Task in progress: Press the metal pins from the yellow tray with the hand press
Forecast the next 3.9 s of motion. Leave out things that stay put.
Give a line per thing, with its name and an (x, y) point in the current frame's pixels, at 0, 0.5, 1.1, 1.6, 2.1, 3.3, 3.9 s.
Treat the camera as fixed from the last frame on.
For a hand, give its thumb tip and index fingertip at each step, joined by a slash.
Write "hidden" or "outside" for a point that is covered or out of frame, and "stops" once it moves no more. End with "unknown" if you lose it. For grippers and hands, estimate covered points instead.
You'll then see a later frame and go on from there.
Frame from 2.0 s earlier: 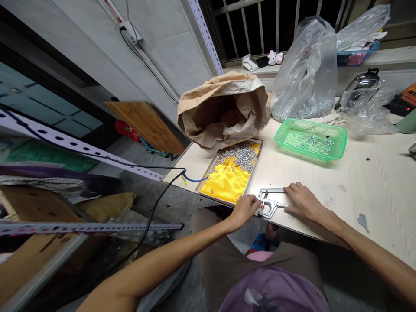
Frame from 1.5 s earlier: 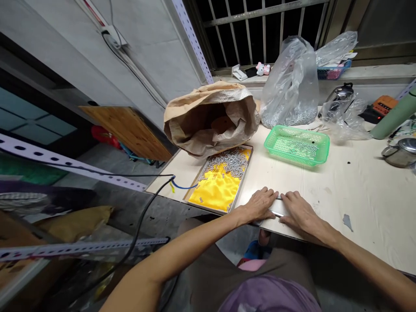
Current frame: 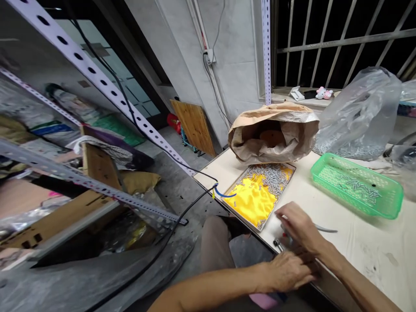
silver hand press pliers: (287, 242) (294, 239) (294, 239) (290, 237) (298, 239) (296, 241) (311, 248)
small metal pin: hidden hidden (257, 197) (267, 213) (286, 236) (283, 243) hidden
left hand: (309, 276)/(318, 278) (258, 188)/(257, 190) (262, 196)/(256, 199) (272, 210)/(267, 211) (286, 237)/(284, 240) (288, 247)/(281, 248) (303, 256)/(315, 233)
right hand: (282, 216)/(274, 219) (344, 187)/(341, 181) (256, 190)/(258, 200) (293, 226)/(290, 231) (310, 252)/(311, 259) (307, 254)/(310, 230) (315, 264)/(315, 236)

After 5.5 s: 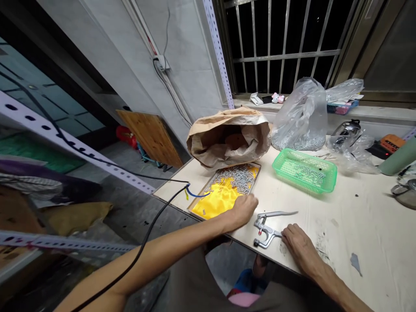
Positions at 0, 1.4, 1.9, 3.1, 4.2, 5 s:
silver hand press pliers: (270, 229) (268, 229) (268, 229) (268, 231) (282, 237) (267, 226)
left hand: (258, 197)/(259, 201) (260, 232)/(257, 238) (259, 234)/(258, 239) (260, 241)/(253, 243) (281, 247)/(284, 224) (283, 248)/(286, 237)
right hand: (285, 233)/(284, 243) (283, 234)/(284, 243) (285, 236)/(284, 245) (288, 239)/(283, 246) (284, 243)/(284, 227) (287, 233)/(286, 223)

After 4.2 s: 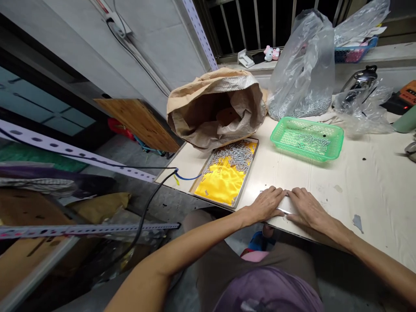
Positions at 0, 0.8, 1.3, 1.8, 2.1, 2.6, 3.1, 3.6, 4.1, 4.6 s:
silver hand press pliers: (285, 206) (270, 198) (270, 201) (269, 202) (269, 203) (271, 199) (271, 198) (270, 202) (272, 203) (282, 203)
small metal pin: hidden hidden hidden hidden hidden (245, 173) (262, 204) (262, 209) (261, 210) hidden
left hand: (284, 215)/(286, 195) (286, 216)/(289, 206) (294, 233)/(293, 221) unknown
right hand: (287, 211)/(286, 198) (290, 202)/(288, 193) (258, 205)/(257, 210) (269, 159)/(265, 157) (302, 143)/(302, 140) (280, 204)/(280, 209) (281, 204)/(282, 208) (279, 209)/(278, 200) (284, 211)/(282, 189) (286, 210)/(284, 195)

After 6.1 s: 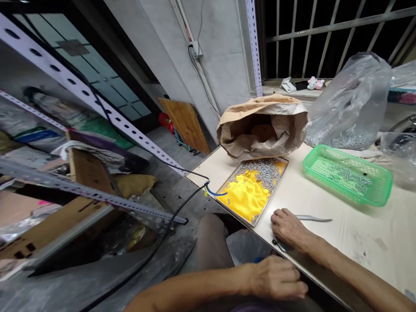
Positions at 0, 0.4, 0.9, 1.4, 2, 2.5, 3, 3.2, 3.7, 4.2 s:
silver hand press pliers: (291, 234) (292, 234) (292, 234) (293, 234) (291, 232) (291, 233) (290, 232) (289, 232) (289, 232) (299, 237)
small metal pin: hidden hidden hidden hidden hidden (273, 226) (279, 236) (279, 238) (279, 239) hidden
left hand: (295, 283)/(296, 278) (274, 178)/(275, 170) (252, 185)/(256, 178) (260, 187)/(258, 191) (273, 230)/(271, 234) (269, 228)/(271, 231) (278, 235)/(278, 238) (278, 240)/(277, 242) (279, 241)/(277, 242) (297, 246)/(300, 231)
right hand: (275, 227)/(276, 234) (339, 175)/(335, 175) (350, 189)/(347, 180) (327, 225)/(320, 218) (309, 250)/(307, 252) (308, 249)/(308, 255) (308, 250)/(307, 254) (308, 251)/(307, 254) (303, 250)/(304, 217) (305, 248)/(304, 230)

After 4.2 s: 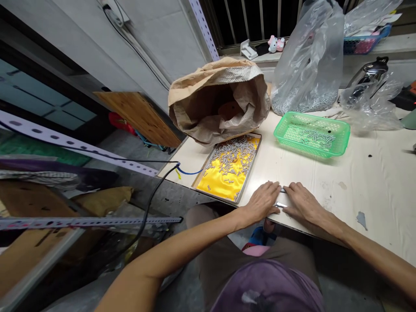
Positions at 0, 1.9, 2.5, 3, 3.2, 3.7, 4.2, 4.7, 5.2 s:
silver hand press pliers: (281, 199) hidden (270, 194) (273, 194) (273, 195) (272, 199) (272, 199) (286, 197) (288, 199)
right hand: (285, 206)/(282, 193) (268, 163)/(265, 166) (279, 202)/(280, 204) (287, 200)/(285, 205) (288, 200)/(287, 205) (285, 206)/(280, 186) (284, 204)/(281, 188) (291, 205)/(289, 191) (292, 204)/(291, 197)

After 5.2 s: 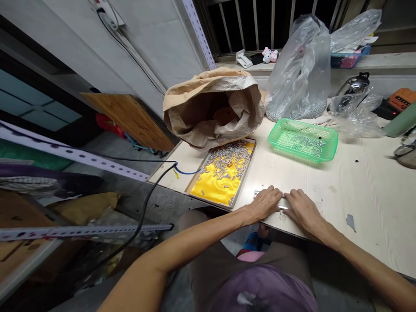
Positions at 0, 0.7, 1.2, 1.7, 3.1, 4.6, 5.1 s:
silver hand press pliers: (282, 203) (264, 204) (262, 206) (262, 206) (267, 204) (262, 196) (259, 200)
left hand: (279, 208)/(280, 202) (280, 224)/(287, 223) (203, 188)/(203, 191) (198, 177)/(201, 179) (259, 210)/(255, 215) (276, 210)/(282, 206) (240, 197)/(245, 196)
right hand: (285, 208)/(285, 201) (254, 209)/(255, 214) (270, 170)/(269, 168) (295, 183)/(292, 178) (279, 212)/(276, 185) (284, 196)/(285, 192) (256, 201)/(255, 204)

